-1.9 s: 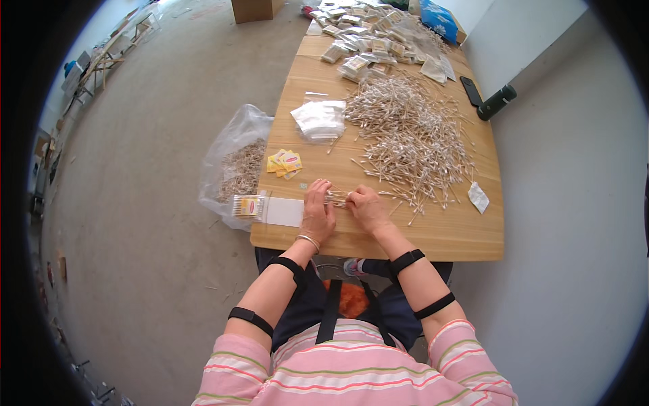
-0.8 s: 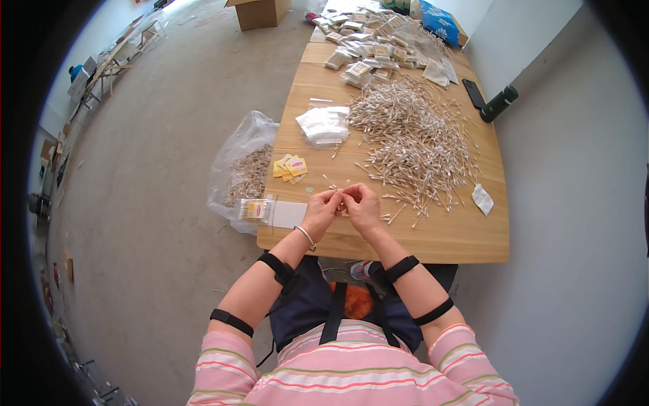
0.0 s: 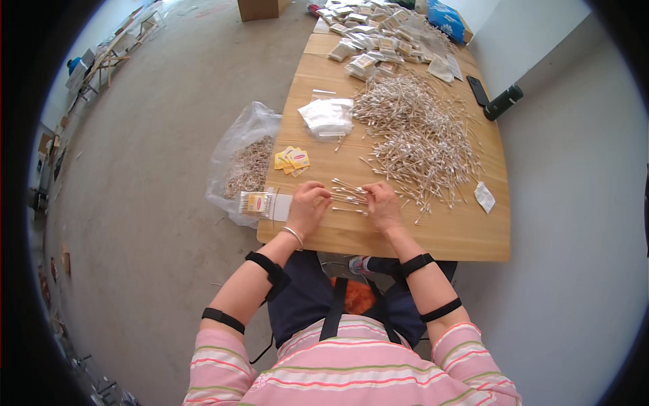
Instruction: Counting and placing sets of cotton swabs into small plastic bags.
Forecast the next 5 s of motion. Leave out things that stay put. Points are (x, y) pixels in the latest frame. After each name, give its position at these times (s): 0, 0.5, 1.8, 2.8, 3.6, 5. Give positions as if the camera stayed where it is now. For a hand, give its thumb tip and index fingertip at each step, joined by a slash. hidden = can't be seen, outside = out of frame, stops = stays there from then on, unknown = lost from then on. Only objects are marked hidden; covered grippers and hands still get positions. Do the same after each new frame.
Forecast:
bunch of cotton swabs: (349, 195) (356, 198) (332, 203) (344, 205) (338, 204) (336, 201)
single cotton swab: (348, 210) (377, 215) (388, 219) (388, 219) (388, 219) (364, 217)
left hand: (326, 200)/(325, 191) (349, 206)/(349, 188) (320, 196)/(320, 176) (322, 193)/(321, 175) (313, 186)/(317, 176) (312, 183)/(318, 173)
right hand: (365, 198)/(364, 194) (385, 217)/(385, 212) (329, 225)/(342, 191) (357, 186)/(355, 185) (343, 208)/(352, 185) (363, 217)/(374, 186)

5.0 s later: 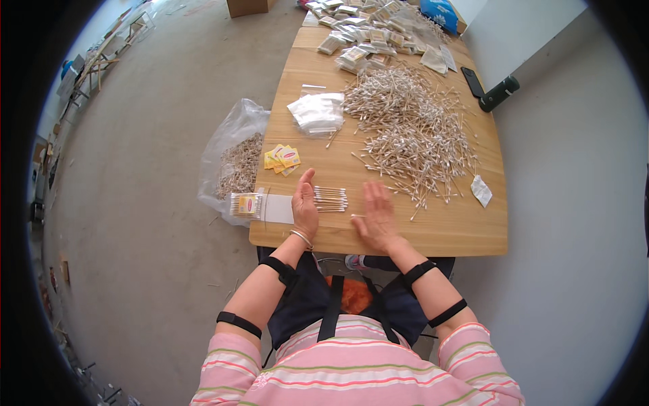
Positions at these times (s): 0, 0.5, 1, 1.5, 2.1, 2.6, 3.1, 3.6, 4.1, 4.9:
single cotton swab: (359, 216) (369, 192) stops
left hand: (306, 182)/(312, 171) (302, 182)/(311, 171) (299, 181)/(311, 171) (298, 183)/(308, 171) (302, 183)/(313, 172) (303, 184)/(314, 174) (324, 236)/(322, 212) (328, 235)/(323, 208) (330, 232)/(324, 203) (333, 222)/(323, 196)
right hand: (359, 215)/(369, 183) (317, 215)/(334, 182) (316, 212)/(333, 182) (341, 190)/(349, 170) (321, 220)/(337, 185) (315, 227)/(334, 188) unknown

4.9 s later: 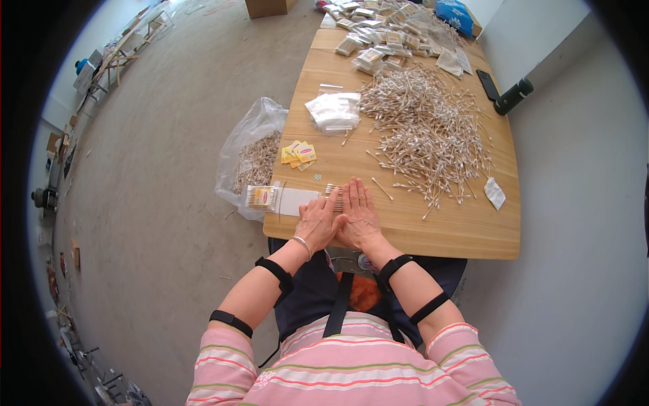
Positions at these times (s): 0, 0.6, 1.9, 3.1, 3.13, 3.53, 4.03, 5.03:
bunch of cotton swabs: (336, 196) (336, 195) (305, 202) (291, 202) (290, 202) (286, 202) (282, 201) (290, 200)
left hand: (346, 218)/(337, 192) (341, 212)/(337, 188) (291, 185)/(297, 174) (256, 187)/(259, 181) (257, 187)/(263, 182) stops

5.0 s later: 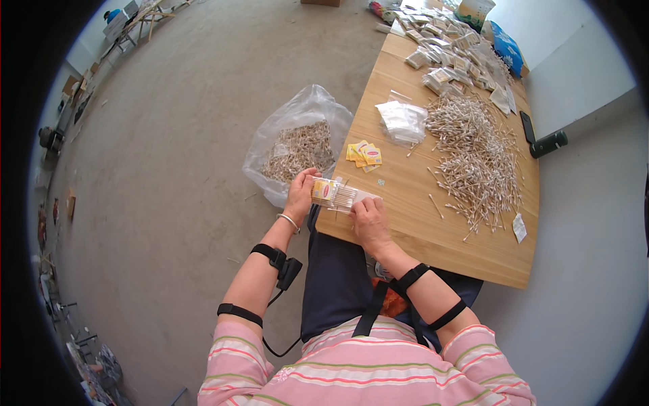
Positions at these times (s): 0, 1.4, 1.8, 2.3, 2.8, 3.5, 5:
left hand: (310, 174)/(316, 171) (310, 177)/(319, 172) (311, 177)/(319, 173) (309, 174)/(316, 168) (305, 179)/(304, 174) (326, 190)/(325, 193) (317, 179)/(318, 184)
right hand: (351, 215)/(354, 211) (345, 181)/(350, 168) (335, 179)/(337, 167) (343, 178)/(343, 168) (332, 177)/(334, 166) (330, 178)/(331, 166) (327, 179)/(327, 169)

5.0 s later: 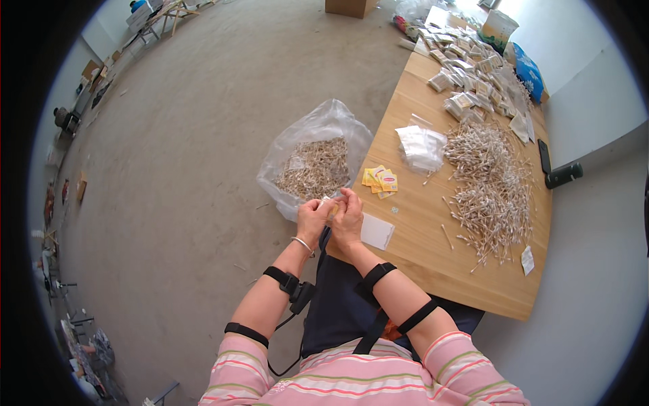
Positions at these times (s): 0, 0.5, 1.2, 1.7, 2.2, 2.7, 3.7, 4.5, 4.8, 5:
small plastic bag of swabs with yellow label: (331, 207) (329, 201) (367, 223) (410, 248) (454, 275) (452, 274) (438, 264) (440, 268) stops
left hand: (331, 201)/(332, 205) (327, 194)/(330, 202) (356, 203)/(361, 211) (436, 289)/(443, 280) (441, 276)/(447, 270) (431, 271)/(434, 263) (418, 250)/(417, 250) (416, 256)/(415, 253) (418, 259)/(418, 257) (411, 258)/(416, 258)
right hand: (341, 202)/(342, 191) (335, 204)/(339, 187) (383, 195)/(373, 195) (427, 265)/(426, 255) (446, 267)/(448, 260) (447, 272)/(456, 268) (424, 252)/(424, 255) (428, 260)/(431, 257) stops

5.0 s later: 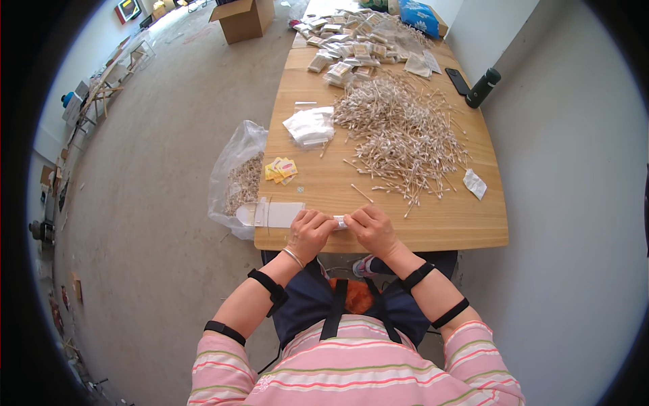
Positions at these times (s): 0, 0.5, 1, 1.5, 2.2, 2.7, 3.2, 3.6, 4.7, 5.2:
small plastic bag of swabs with yellow label: (341, 222) (337, 221) (338, 219) (343, 217) (340, 218) (337, 221) (359, 65) stops
empty clear plastic bag: hidden hidden hidden hidden hidden hidden hidden (322, 145) (318, 215) (307, 211)
left hand: (331, 225)/(334, 223) (334, 222)/(333, 216) (331, 215)/(329, 212) (334, 214)/(333, 211) (335, 213)/(337, 216) (326, 216)/(325, 217) (309, 218)/(307, 215) (309, 220)/(306, 218) (316, 206)/(320, 204) (302, 205)/(304, 213)
right hand: (354, 225)/(349, 219) (347, 220)/(345, 216) (344, 216)/(345, 213) (347, 215)/(350, 211) (345, 213)/(346, 215) (348, 218)/(347, 218) (343, 142)/(351, 120) (325, 157)/(324, 152) (319, 211)/(324, 210) (309, 206)/(314, 207)

